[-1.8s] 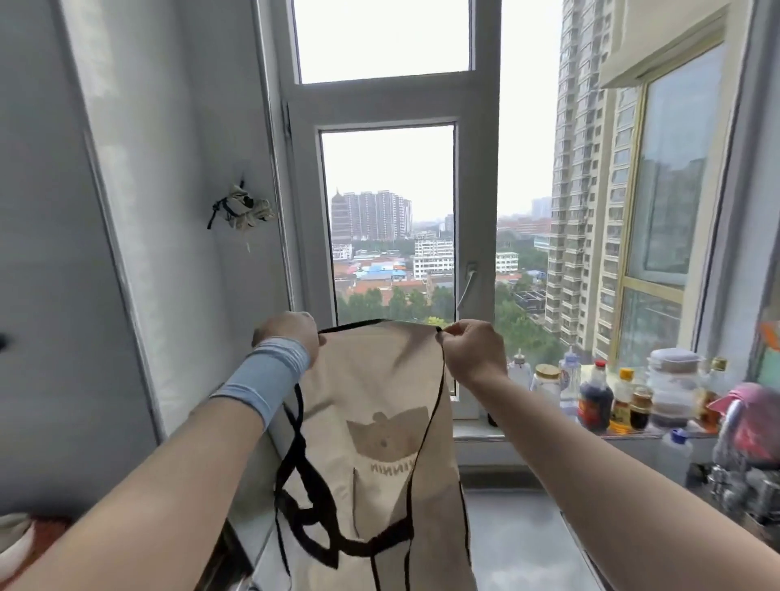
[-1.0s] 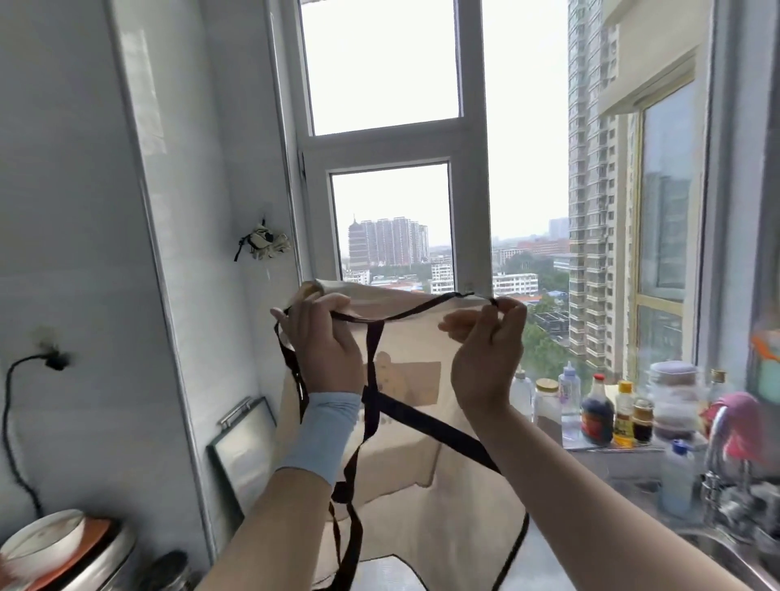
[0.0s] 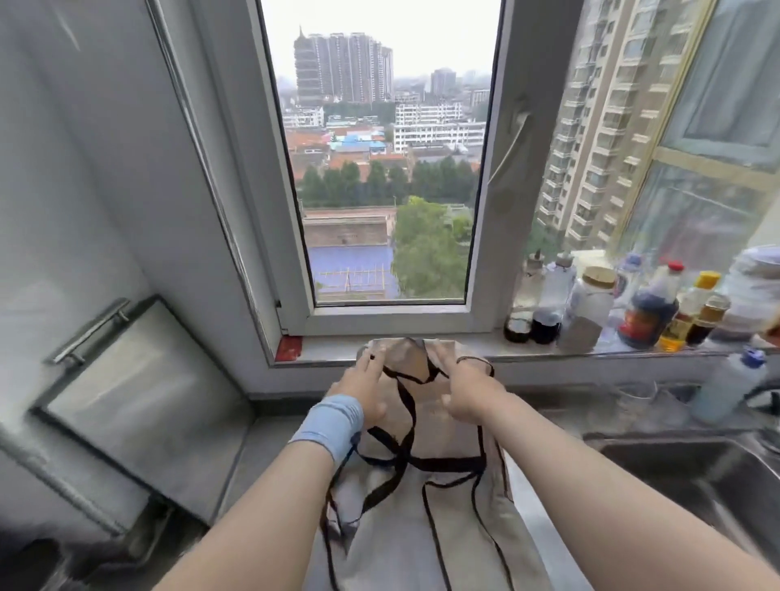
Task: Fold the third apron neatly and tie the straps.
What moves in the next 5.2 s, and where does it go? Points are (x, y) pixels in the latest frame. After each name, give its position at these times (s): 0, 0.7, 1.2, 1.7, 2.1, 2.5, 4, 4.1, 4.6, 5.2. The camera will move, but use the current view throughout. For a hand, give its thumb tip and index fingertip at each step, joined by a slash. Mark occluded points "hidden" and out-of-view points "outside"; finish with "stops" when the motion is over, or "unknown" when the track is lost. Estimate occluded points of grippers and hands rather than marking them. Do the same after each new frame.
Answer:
beige apron with black straps: (420, 487) (407, 535) (382, 574) (386, 567) (389, 565) outside (417, 535) (419, 549) (430, 554) (425, 543)
left hand: (380, 404)/(382, 343) (406, 579)/(402, 527) (413, 584)/(397, 569) (420, 574)/(379, 540) (484, 569)/(480, 533) (481, 573)/(486, 566) (404, 469)/(399, 479) (417, 494)/(412, 508) (381, 457)/(364, 460) (396, 447)/(386, 436)
right hand: (446, 395)/(440, 339) (438, 581)/(427, 526) (448, 587)/(464, 583) (460, 496)/(472, 506) (449, 516)/(462, 528) (575, 521)/(561, 458) (455, 445)/(435, 419) (454, 463)/(437, 452) (476, 452)/(467, 446) (462, 459)/(458, 446)

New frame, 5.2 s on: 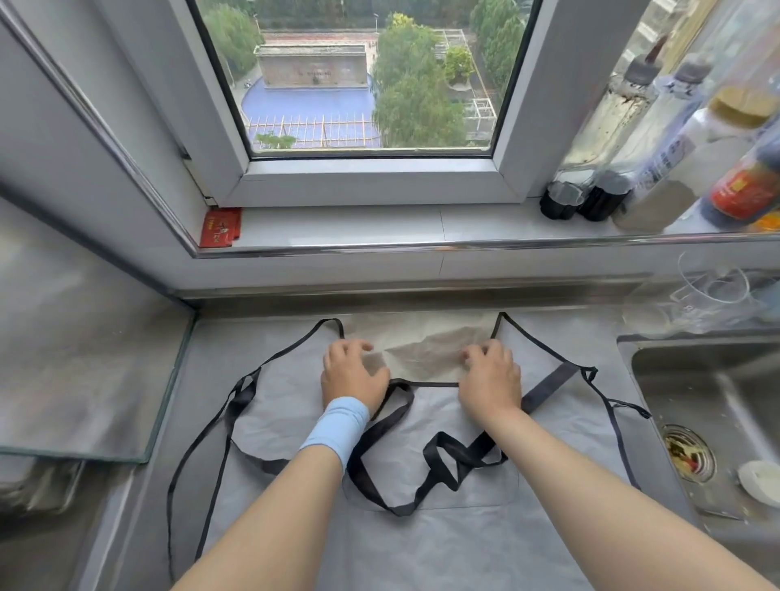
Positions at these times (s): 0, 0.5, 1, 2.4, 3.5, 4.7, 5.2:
beige apron with black straps: (420, 475) (424, 479) (438, 511) (422, 464) (449, 507) (421, 567) outside
left hand: (384, 365)/(369, 349) (358, 380)/(381, 359) (377, 451)/(378, 458) (382, 370)/(362, 331) (295, 560)/(289, 511) outside/(202, 580) outside/(383, 526)
right hand: (468, 375)/(464, 357) (467, 409)/(461, 381) (485, 445)/(484, 445) (459, 359)/(481, 327) (383, 562)/(369, 509) outside/(327, 560) (361, 493)/(353, 511)

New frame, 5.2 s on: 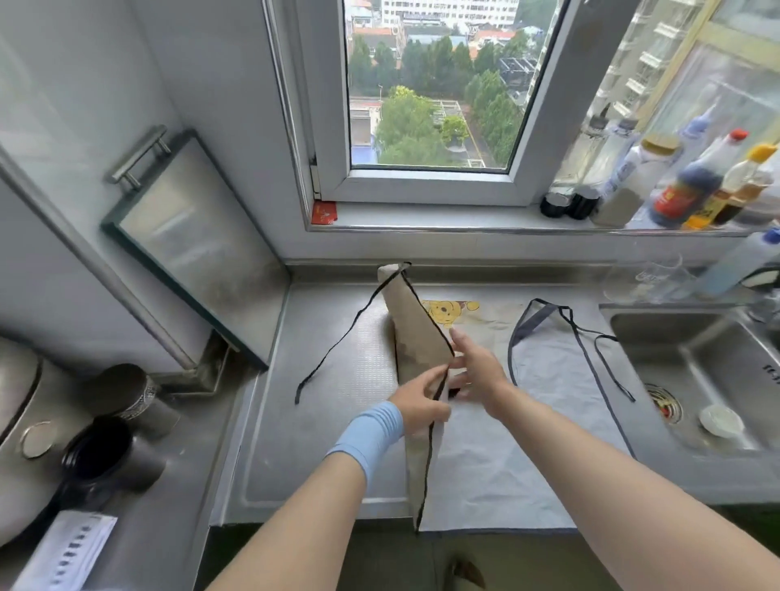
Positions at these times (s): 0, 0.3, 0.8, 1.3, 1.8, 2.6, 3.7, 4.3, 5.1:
beige apron with black straps: (487, 420) (511, 416) (511, 408) (493, 391) (484, 377) (487, 371) (487, 399) (489, 398) (507, 391)
left hand: (450, 415)/(454, 367) (493, 423)/(490, 406) (453, 400)/(441, 360) (434, 331)/(429, 324) (419, 355)/(413, 321) (417, 313)/(418, 309) (435, 415)/(414, 381) (509, 418)/(510, 395) (540, 347)/(536, 349)
right hand: (447, 333)/(439, 350) (513, 399)/(508, 400) (495, 381)/(482, 375) (458, 332)/(445, 318) (436, 328)/(433, 306) (454, 296)/(446, 278) (434, 395)/(426, 357) (534, 388)/(535, 367) (542, 373)/(555, 372)

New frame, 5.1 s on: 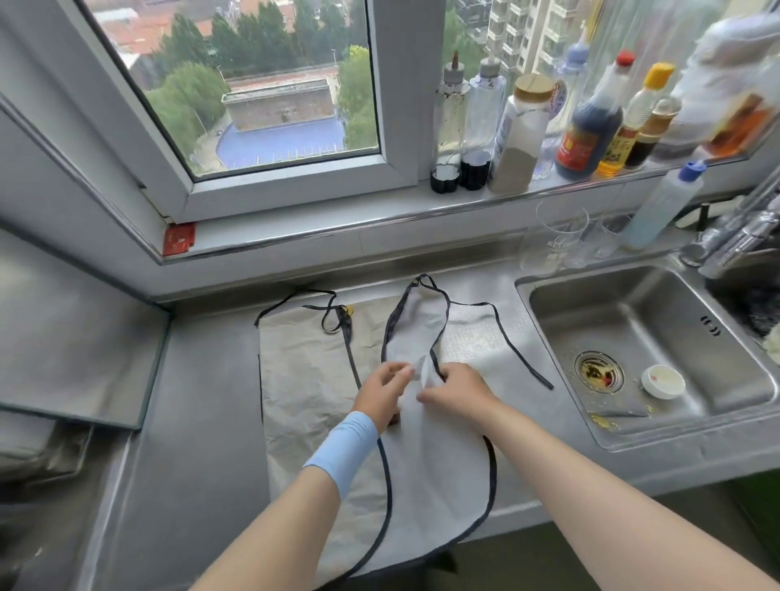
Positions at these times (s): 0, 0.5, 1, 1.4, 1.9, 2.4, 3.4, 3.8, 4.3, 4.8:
beige apron with black straps: (378, 426) (320, 453) (314, 444) (319, 410) (311, 399) (317, 397) (319, 379) (322, 388) (319, 413) (323, 440)
left hand: (413, 367)/(413, 368) (281, 451)/(286, 445) (260, 440)/(270, 440) (289, 339)/(298, 326) (266, 329)/(267, 329) (232, 338)/(241, 330) (307, 307)/(317, 295) (302, 343)/(299, 320) (310, 405)/(295, 358) (315, 495)/(311, 428)
right hand: (420, 395)/(435, 392) (296, 437)/(299, 438) (318, 422)/(310, 412) (328, 323)/(318, 306) (264, 347)/(266, 354) (307, 311)/(299, 310) (334, 308)/(329, 300) (319, 331)/(329, 304) (322, 394)/(327, 363) (334, 461)/(338, 418)

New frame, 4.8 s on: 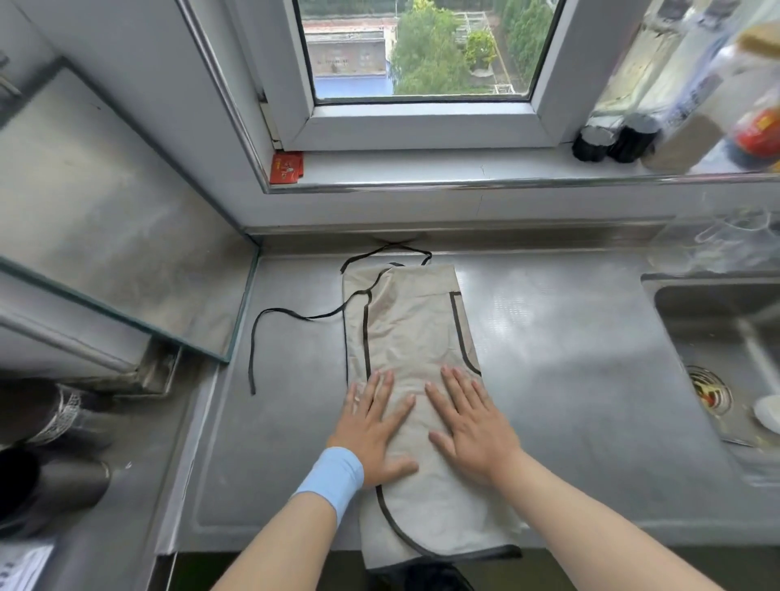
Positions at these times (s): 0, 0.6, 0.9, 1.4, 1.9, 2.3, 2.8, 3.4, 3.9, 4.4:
beige apron with black straps: (420, 408) (418, 404) (418, 405) (424, 442) (414, 418) (403, 412) (406, 409) (405, 410) (406, 397) (411, 376)
left hand: (414, 464)/(409, 394) (415, 526)/(407, 449) (407, 575)/(436, 489) (395, 500)/(404, 491) (370, 384)/(376, 348) (413, 420)/(404, 377) (418, 445)/(407, 405) (378, 455)/(394, 435) (362, 481)/(370, 443) (354, 363)/(345, 373)
right hand: (432, 432)/(435, 388) (449, 519)/(453, 457) (469, 548)/(446, 476) (496, 489)/(488, 487) (436, 349)/(428, 348) (416, 411)/(410, 378) (414, 413)/(419, 361) (440, 470)/(432, 422) (466, 420)/(478, 428) (456, 345)/(476, 360)

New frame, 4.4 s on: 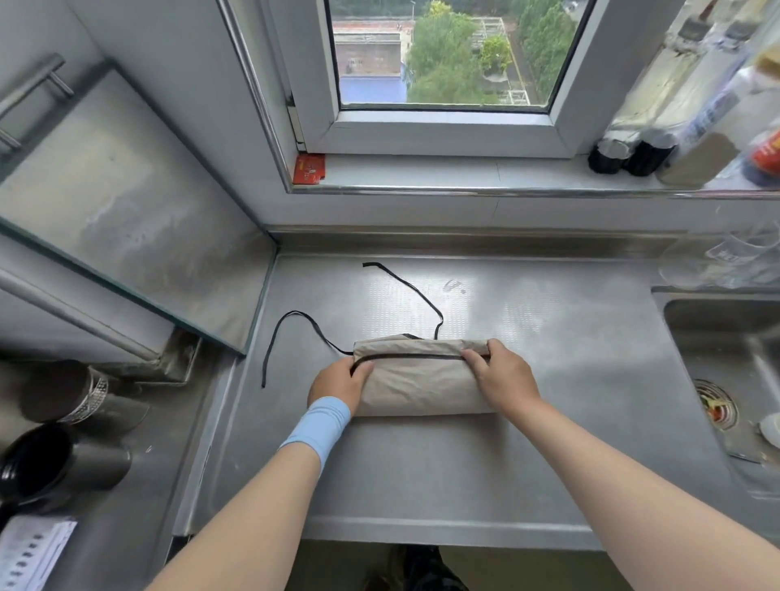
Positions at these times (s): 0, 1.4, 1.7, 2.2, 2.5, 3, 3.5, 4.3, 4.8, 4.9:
beige apron with black straps: (423, 378) (409, 375) (408, 374) (407, 366) (405, 363) (410, 363) (406, 355) (407, 354) (406, 340) (404, 340)
left hand: (367, 362)/(358, 371) (390, 391)/(398, 392) (369, 409)/(380, 398) (363, 387)/(361, 390) (348, 373)/(360, 368) (365, 404)/(389, 379) (368, 374)/(375, 366) (379, 387)/(382, 367) (371, 335)/(376, 337) (371, 332)/(378, 330)
right hand: (468, 349)/(486, 365) (452, 370)/(443, 345) (445, 409)/(433, 390) (441, 393)/(453, 389) (429, 368)/(441, 366) (444, 381)/(437, 378) (440, 366)/(452, 368) (434, 374)/(438, 366) (436, 329)/(437, 327) (440, 334)/(436, 332)

